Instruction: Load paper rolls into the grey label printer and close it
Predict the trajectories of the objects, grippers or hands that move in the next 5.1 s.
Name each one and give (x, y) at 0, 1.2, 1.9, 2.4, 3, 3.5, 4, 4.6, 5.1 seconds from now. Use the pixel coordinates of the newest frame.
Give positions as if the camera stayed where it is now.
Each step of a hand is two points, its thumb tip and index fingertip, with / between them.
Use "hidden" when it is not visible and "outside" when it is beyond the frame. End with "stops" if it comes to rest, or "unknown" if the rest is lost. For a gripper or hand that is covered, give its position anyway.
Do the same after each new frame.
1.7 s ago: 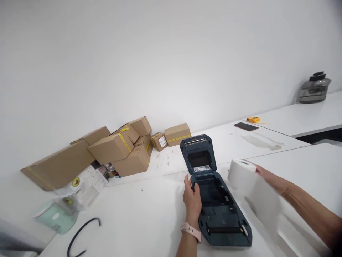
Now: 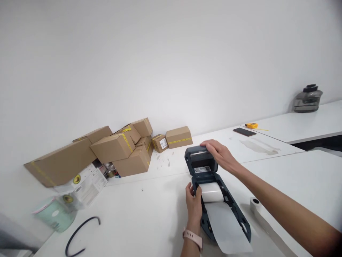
large white paper roll: (211, 193) (211, 193) (211, 193) (211, 193) (211, 193) (211, 193) (211, 193) (208, 191) (238, 173)
left hand: (199, 186)/(191, 183) (207, 211)/(198, 201) (235, 245)/(238, 255) (212, 248)/outside (205, 236)/(196, 216) (189, 200)/(184, 185) (197, 184)/(193, 177) (196, 184)/(191, 178) (195, 183)/(188, 178)
right hand: (207, 144)/(200, 147) (234, 211)/(234, 197) (243, 219)/(227, 206) (227, 219)/(217, 209) (246, 226)/(240, 204) (234, 196)/(224, 176) (201, 135)/(200, 131) (211, 204)/(200, 188) (251, 174)/(222, 161)

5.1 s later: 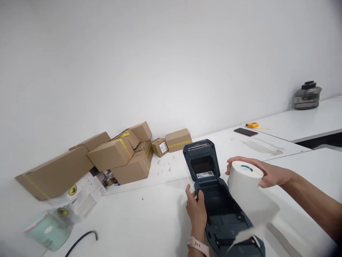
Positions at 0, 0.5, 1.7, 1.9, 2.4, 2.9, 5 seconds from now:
large white paper roll: (245, 180) (235, 178) stops
small white paper roll: (266, 214) (266, 214) hidden hidden (220, 208) (219, 206) hidden
left hand: (198, 191)/(190, 185) (198, 191)/(191, 185) (199, 191)/(194, 187) (200, 191)/(195, 186) (200, 192)/(195, 188) (208, 217)/(208, 197) outside/(224, 237)
right hand: (260, 181)/(226, 165) (244, 180)/(227, 169) unknown

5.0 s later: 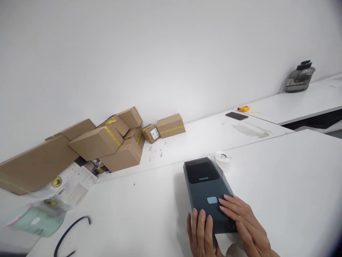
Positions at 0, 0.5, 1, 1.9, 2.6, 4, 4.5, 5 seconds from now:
large white paper roll: (223, 161) (223, 161) (223, 161) (223, 161) (223, 161) (223, 161) (222, 162) (213, 176)
small white paper roll: hidden hidden hidden (208, 193) (205, 189) (239, 183) stops
right hand: (238, 222)/(221, 208) (247, 232)/(237, 206) (223, 216)/(212, 200) (227, 179)/(223, 158) (203, 174)/(198, 178) (245, 180)/(235, 172) (224, 167)/(219, 157) (222, 185)/(209, 173)

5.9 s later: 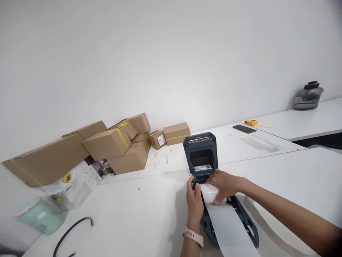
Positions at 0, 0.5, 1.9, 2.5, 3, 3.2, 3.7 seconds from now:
grey label printer: (219, 199) (218, 199) (220, 204) (221, 208) (221, 208) (221, 208) (223, 205)
left hand: (196, 183)/(194, 177) (198, 182)/(197, 179) (212, 219)/(198, 208) (238, 250)/outside (205, 252)/(206, 246) (206, 237)/(198, 218) (204, 230)/(194, 209)
right hand: (219, 206)/(208, 189) (211, 128)/(204, 129) (252, 226)/(233, 217) (252, 226)/(235, 219) (231, 216)/(223, 212) (229, 218)/(222, 213) (252, 224)/(238, 197)

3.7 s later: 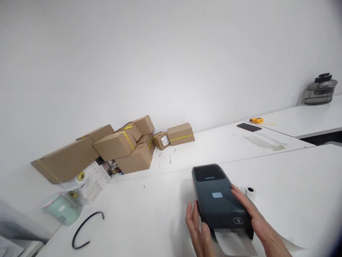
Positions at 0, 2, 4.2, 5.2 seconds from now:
grey label printer: (219, 199) (215, 193) stops
large white paper roll: hidden (214, 190) (228, 167) (228, 167)
small white paper roll: (250, 193) (250, 193) hidden (214, 192)
left hand: (199, 219)/(193, 203) (197, 180)/(188, 175) (199, 179)/(190, 175) (198, 181)/(193, 174)
right hand: (245, 216)/(233, 192) (213, 199)/(203, 184) unknown

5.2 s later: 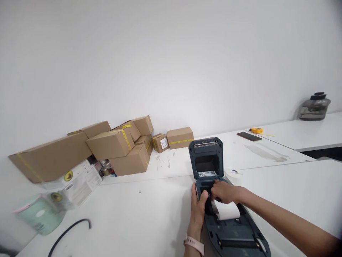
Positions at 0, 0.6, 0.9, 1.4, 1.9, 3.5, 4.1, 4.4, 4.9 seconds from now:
grey label printer: (224, 206) (224, 206) (224, 206) (227, 212) (225, 215) (229, 213) (230, 210) (226, 206) (223, 204)
left hand: (205, 191)/(197, 182) (196, 198)/(200, 194) (228, 229)/(220, 210) unknown
right hand: (220, 199)/(219, 206) (218, 198)/(223, 200) (221, 138)/(218, 130) (242, 186)/(230, 185) (259, 248)/(242, 230) (239, 231)/(230, 218) (252, 198)/(242, 174) (227, 156)/(224, 143) (226, 150)/(230, 138)

